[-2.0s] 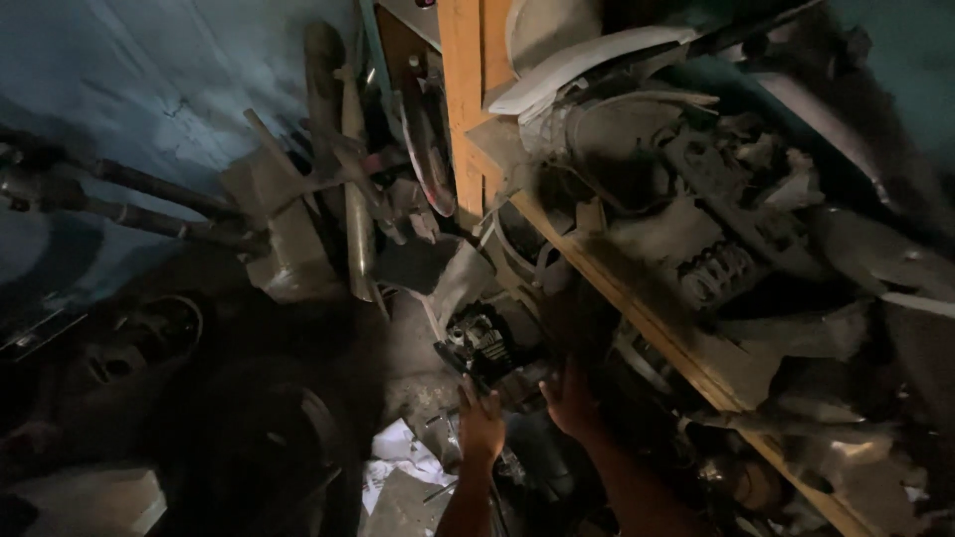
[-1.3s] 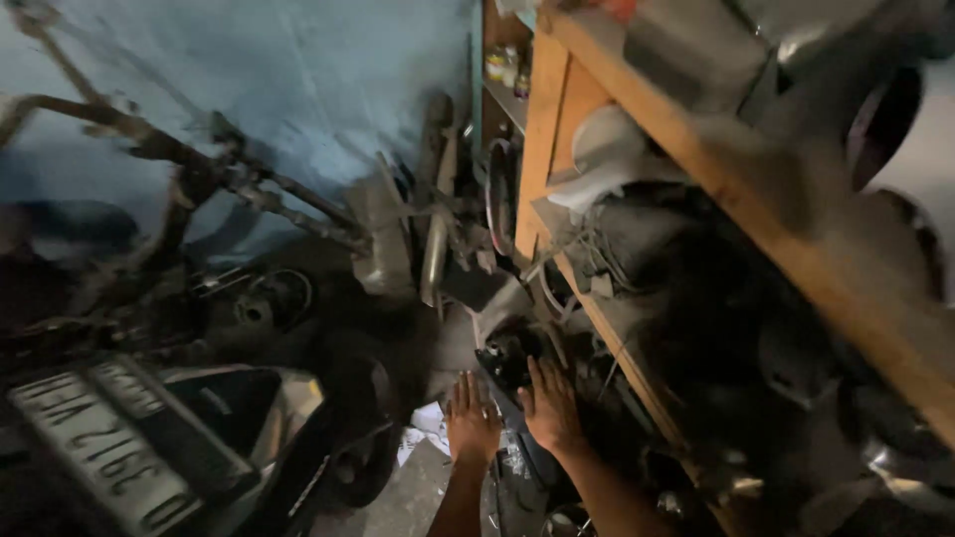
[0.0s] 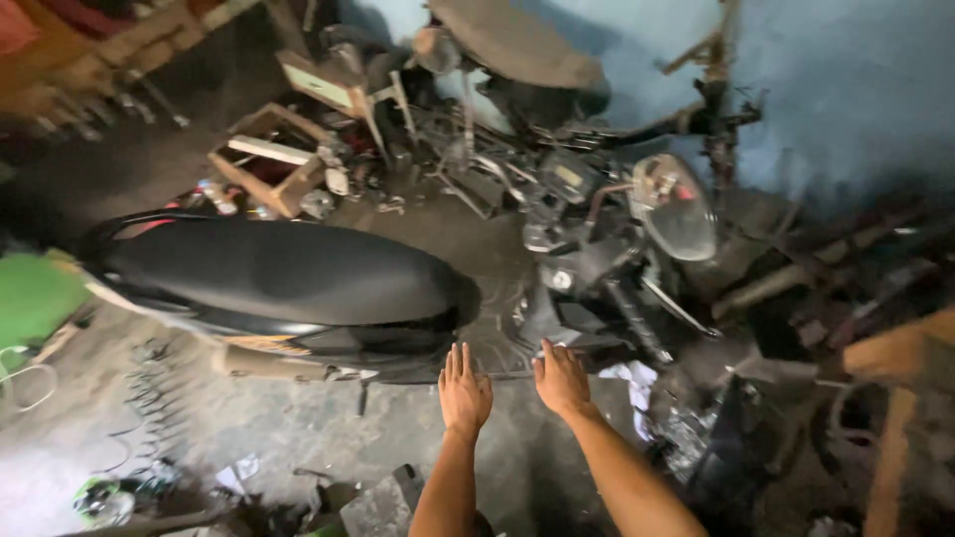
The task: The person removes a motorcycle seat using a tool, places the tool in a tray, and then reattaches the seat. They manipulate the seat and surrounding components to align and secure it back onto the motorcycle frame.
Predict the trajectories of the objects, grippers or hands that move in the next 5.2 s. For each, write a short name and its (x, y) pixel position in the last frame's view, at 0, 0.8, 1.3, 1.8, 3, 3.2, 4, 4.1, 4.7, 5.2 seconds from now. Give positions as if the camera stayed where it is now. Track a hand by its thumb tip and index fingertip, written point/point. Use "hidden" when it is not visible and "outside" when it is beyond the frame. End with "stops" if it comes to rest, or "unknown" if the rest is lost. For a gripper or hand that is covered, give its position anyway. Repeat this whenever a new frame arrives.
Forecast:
black motorcycle seat: (291, 270) (291, 270) (291, 270) (390, 274) (491, 187) (540, 158) outside (513, 74) stops
left hand: (485, 380)/(464, 344) (442, 330)/(411, 322) (414, 309)/(383, 312) (399, 306)/(374, 330) (482, 272)/(484, 281) (473, 275)/(459, 273) (483, 94)/(463, 57) (490, 98)/(472, 61) (463, 235)/(440, 207) (379, 284)/(345, 264)
right hand: (535, 361)/(544, 337) (500, 289)/(499, 264) (466, 289)/(457, 257) (483, 300)/(472, 266) (522, 297)/(543, 248) (540, 278)/(569, 235) (542, 100)/(590, 82) (546, 98)/(587, 72) (509, 203)/(519, 170) (421, 244)/(420, 215)

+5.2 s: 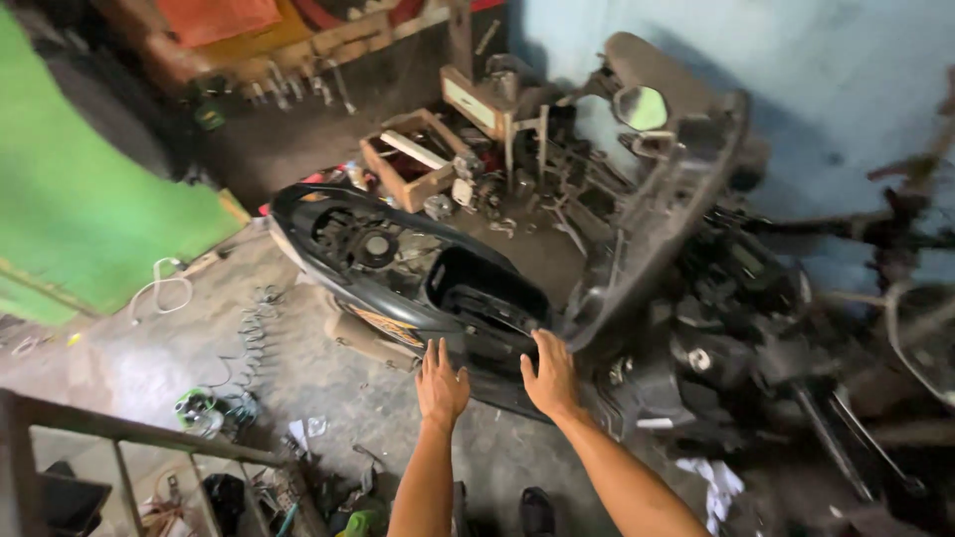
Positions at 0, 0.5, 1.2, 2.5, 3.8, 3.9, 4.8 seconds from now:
left hand: (467, 373)/(443, 341) (432, 308)/(405, 284) (421, 246)/(394, 227) (363, 196)/(345, 175) (354, 131)/(345, 118) (365, 127)/(357, 115) (389, 123)/(393, 106)
right hand: (523, 358)/(532, 331) (494, 279)/(496, 261) (490, 220)/(488, 208) (412, 177)/(417, 165) (390, 118)/(396, 104) (405, 118)/(411, 104) (419, 132)/(432, 126)

